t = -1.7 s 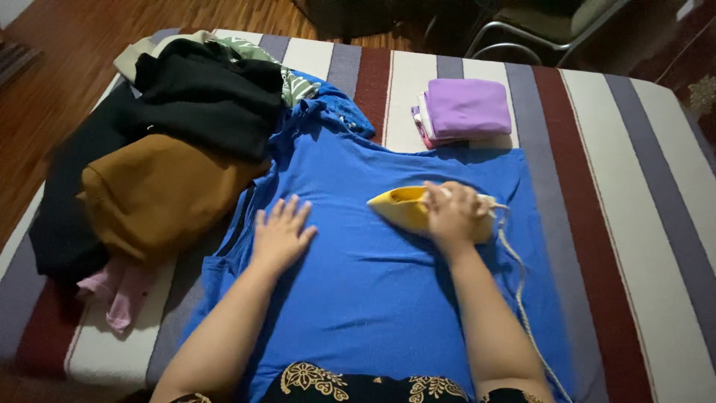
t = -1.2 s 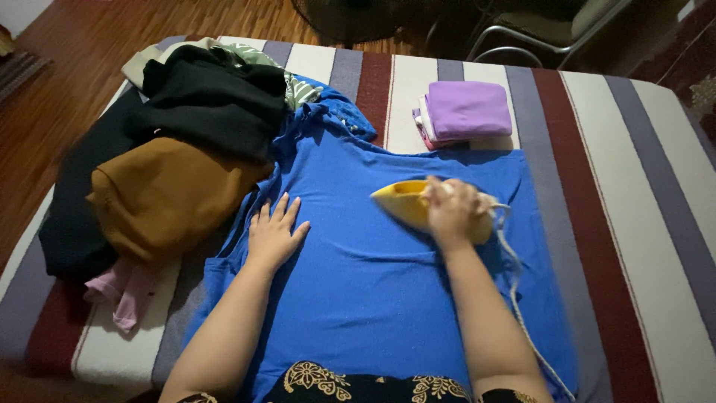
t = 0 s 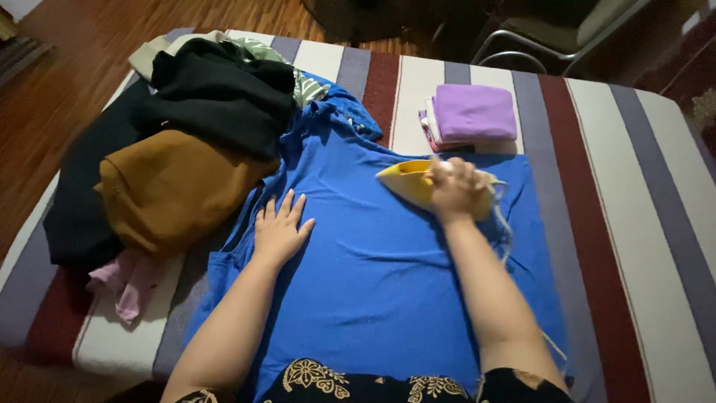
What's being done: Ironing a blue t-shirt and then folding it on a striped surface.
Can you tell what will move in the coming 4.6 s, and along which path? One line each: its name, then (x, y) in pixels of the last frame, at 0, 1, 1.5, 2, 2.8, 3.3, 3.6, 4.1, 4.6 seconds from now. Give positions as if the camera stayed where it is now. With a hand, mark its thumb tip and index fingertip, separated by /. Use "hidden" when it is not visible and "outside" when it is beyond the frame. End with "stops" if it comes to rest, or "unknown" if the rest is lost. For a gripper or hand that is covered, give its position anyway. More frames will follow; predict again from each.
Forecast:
yellow and white iron: (434, 188) (466, 189) (463, 190) (398, 257) (406, 196) (372, 276) (362, 284) (372, 187) (345, 281)
left hand: (312, 223)/(301, 195) (310, 220)/(299, 192) (312, 222)/(301, 195) (312, 224)/(301, 196) (306, 223)/(302, 198) (305, 222)/(299, 195) (302, 219)/(298, 195) (278, 210)/(284, 195) (257, 205)/(264, 193)
right hand: (432, 173)/(432, 157) (437, 326)/(451, 320) (467, 187)/(475, 167) (410, 253)/(414, 242) (416, 180)/(420, 176) (380, 265)/(382, 260) (373, 276)/(378, 270) (377, 175)/(381, 165) (349, 272)/(357, 266)

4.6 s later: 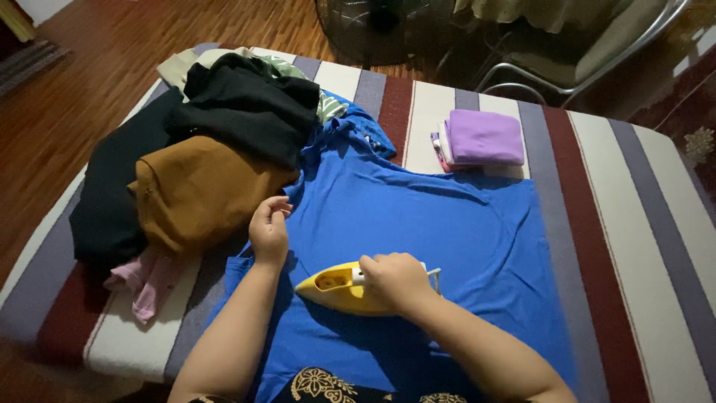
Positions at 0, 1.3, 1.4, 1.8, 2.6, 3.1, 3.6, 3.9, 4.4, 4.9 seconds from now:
yellow and white iron: (358, 289) (461, 236) (487, 229) (464, 230) (502, 217) (488, 225) (366, 211) (385, 189) (397, 208) (386, 217)
left hand: (278, 210)/(285, 199) (311, 227)/(313, 207) (312, 227)/(313, 207) (311, 227)/(312, 206) (301, 222)/(309, 206) (300, 224)/(309, 207) (300, 219)/(288, 188) (305, 222)/(309, 201) (309, 223)/(305, 200) (308, 222)/(303, 199)
right hand: (364, 280)/(373, 274) (480, 222)/(484, 222) (503, 219)/(510, 216) (475, 223)/(479, 212) (521, 199)/(521, 200) (503, 215)/(503, 206) (376, 192)/(376, 192) (397, 166)/(397, 167) (407, 195)/(412, 189) (397, 199)/(401, 198)

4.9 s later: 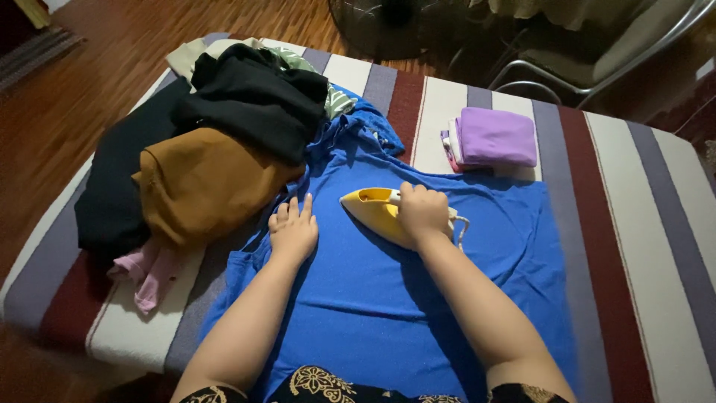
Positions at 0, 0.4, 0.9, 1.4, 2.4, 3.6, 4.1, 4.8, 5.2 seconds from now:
yellow and white iron: (392, 216) (372, 183) (420, 195) (498, 219) (353, 274) (376, 272) (405, 227) (417, 236) (366, 276)
left hand: (312, 219)/(308, 195) (312, 219)/(307, 195) (312, 218)/(307, 195) (310, 220)/(307, 196) (290, 205)/(294, 196) (302, 212)/(306, 202) stops
right hand: (403, 198)/(407, 197) (385, 158)/(386, 162) (436, 171)/(439, 175) (508, 210)/(521, 204) (355, 258)/(362, 256) (386, 256)/(392, 259) (417, 207)/(423, 210) (426, 222)/(434, 220) (375, 264)/(382, 262)

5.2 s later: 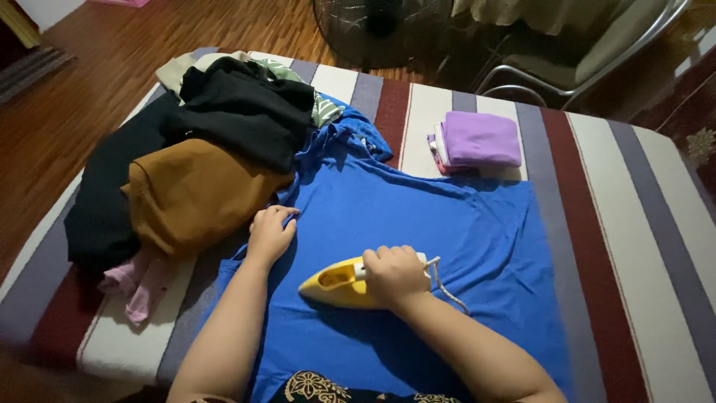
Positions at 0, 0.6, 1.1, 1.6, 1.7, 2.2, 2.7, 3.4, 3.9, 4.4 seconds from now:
yellow and white iron: (358, 282) (419, 221) (428, 215) (431, 226) (427, 240) (413, 272) (411, 226) (432, 265) (465, 286) (520, 271)
right hand: (367, 270)/(374, 268) (434, 201)/(436, 204) (418, 189)/(436, 176) (389, 209)/(401, 206) (382, 230)/(395, 223) (361, 264)/(376, 254) (370, 200)/(388, 199) (383, 259)/(398, 245) (469, 276)/(464, 261) (562, 268)/(556, 257)

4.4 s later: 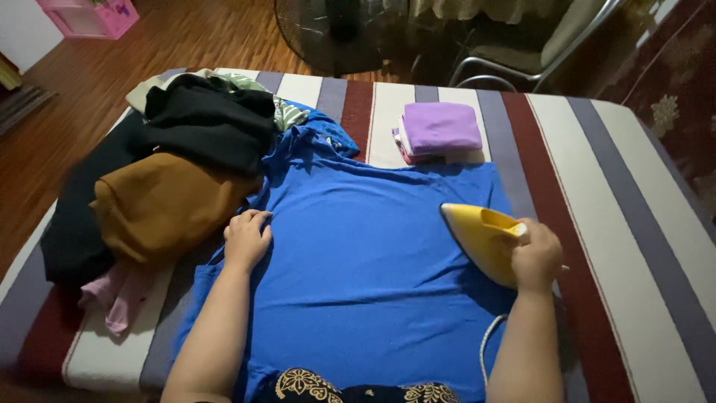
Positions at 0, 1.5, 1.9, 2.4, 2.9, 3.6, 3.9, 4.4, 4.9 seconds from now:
yellow and white iron: (490, 242) (598, 243) (599, 242) (592, 236) stops
left hand: (268, 229)/(269, 215) (270, 226)/(270, 211) (270, 226)/(270, 211) (273, 217)/(263, 194) (301, 174)/(292, 146) (299, 180)/(297, 163) (299, 181)/(295, 165) (301, 178)/(299, 160) (250, 229)/(250, 217)
right hand: (526, 233)/(520, 224) (602, 261)/(623, 267) (593, 258)/(621, 272) (488, 225)/(496, 210) (466, 207)/(462, 190) (417, 176)/(420, 169) (426, 172)/(428, 171) (564, 245)/(560, 250) unknown

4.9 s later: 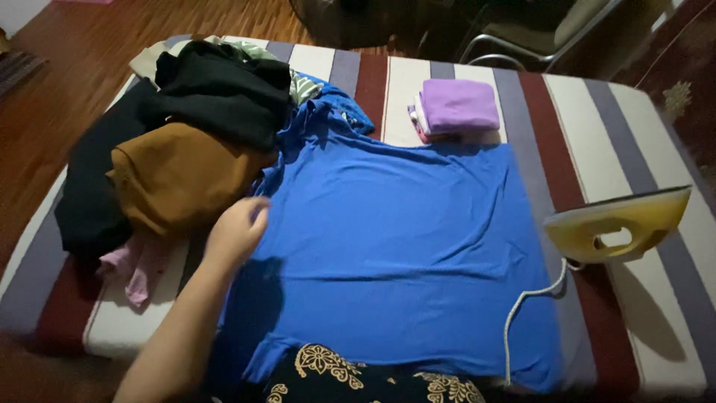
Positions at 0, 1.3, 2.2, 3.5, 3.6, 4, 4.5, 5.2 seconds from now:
blue t-shirt: (386, 244) (444, 251) (440, 215) (377, 257) (379, 254) (375, 250) (371, 246) (406, 133)
left hand: (268, 216)/(267, 203) (437, 252)/(452, 244) (269, 106)/(281, 109) (261, 228)/(238, 220) (260, 227)/(235, 224) (249, 232)/(242, 229) (203, 231)/(200, 214) (234, 16)/(225, 5)

